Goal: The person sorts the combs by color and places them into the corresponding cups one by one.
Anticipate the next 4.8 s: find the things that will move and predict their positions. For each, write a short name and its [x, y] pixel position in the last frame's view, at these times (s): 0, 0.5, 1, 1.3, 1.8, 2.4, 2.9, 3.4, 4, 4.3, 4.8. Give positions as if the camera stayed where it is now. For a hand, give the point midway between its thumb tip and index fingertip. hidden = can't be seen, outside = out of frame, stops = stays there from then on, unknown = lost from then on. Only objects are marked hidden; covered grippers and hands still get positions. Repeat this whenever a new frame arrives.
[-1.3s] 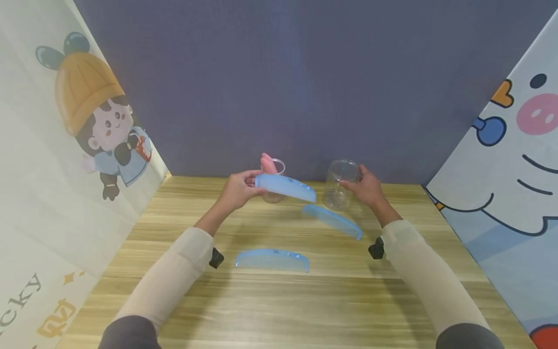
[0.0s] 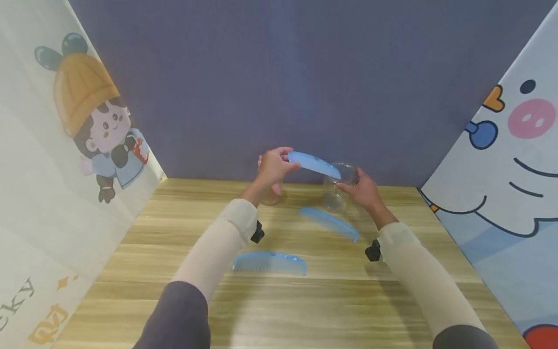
light blue plastic comb: [314, 164] [329, 172] [337, 180] stops
left hand: [300, 157] [308, 158] [310, 174] [311, 185] [305, 199] [308, 216] [311, 214] [310, 217] [312, 214] stops

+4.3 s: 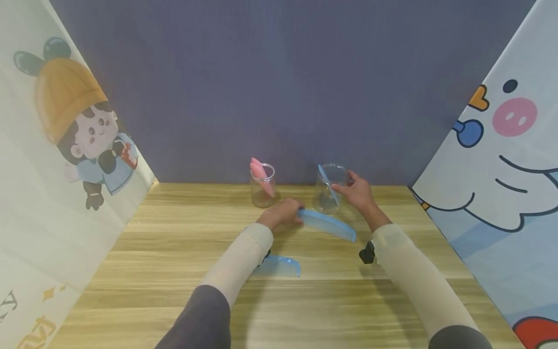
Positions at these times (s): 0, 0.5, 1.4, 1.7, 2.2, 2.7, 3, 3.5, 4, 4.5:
light blue plastic comb: [328, 223] [325, 223] [322, 218] [320, 217] [313, 211] [306, 198] [303, 187] [303, 166] [309, 161] [317, 162]
left hand: [307, 218] [306, 216] [306, 207] [305, 205] [300, 197] [290, 184] [286, 174] [284, 155] [295, 150] [309, 148]

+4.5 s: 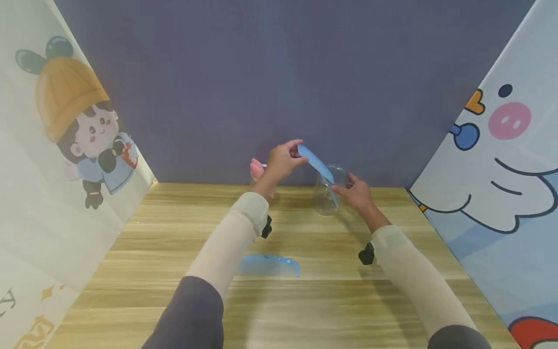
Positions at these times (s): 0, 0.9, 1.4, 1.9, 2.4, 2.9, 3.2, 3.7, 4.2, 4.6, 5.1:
light blue plastic comb: [316, 163] [331, 185] stops
light blue plastic comb: [264, 265] [264, 265] [264, 265] [264, 265] [264, 265] [264, 265] [265, 264] [266, 263] [266, 257] [267, 252] [272, 248]
left hand: [308, 149] [304, 173] [294, 199] [270, 221] [253, 241] [248, 264] [244, 268] [242, 264] [242, 256] [244, 247] [252, 240]

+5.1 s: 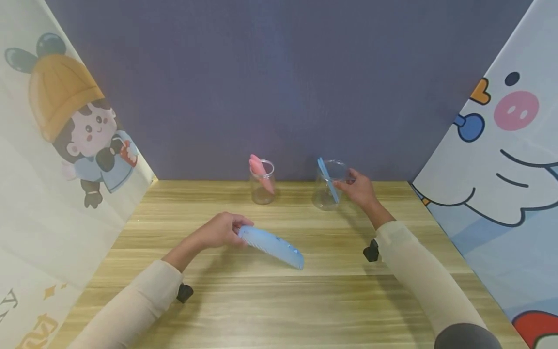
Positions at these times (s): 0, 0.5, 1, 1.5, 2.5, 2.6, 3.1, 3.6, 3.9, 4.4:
light blue plastic comb: [271, 245] [277, 237] [284, 211] [290, 188] [308, 162] [309, 160] [313, 159] [328, 177] stops
left hand: [251, 237] [256, 228] [264, 206] [268, 187] [291, 159] [293, 157] [300, 151] [316, 145] [309, 145] [282, 136]

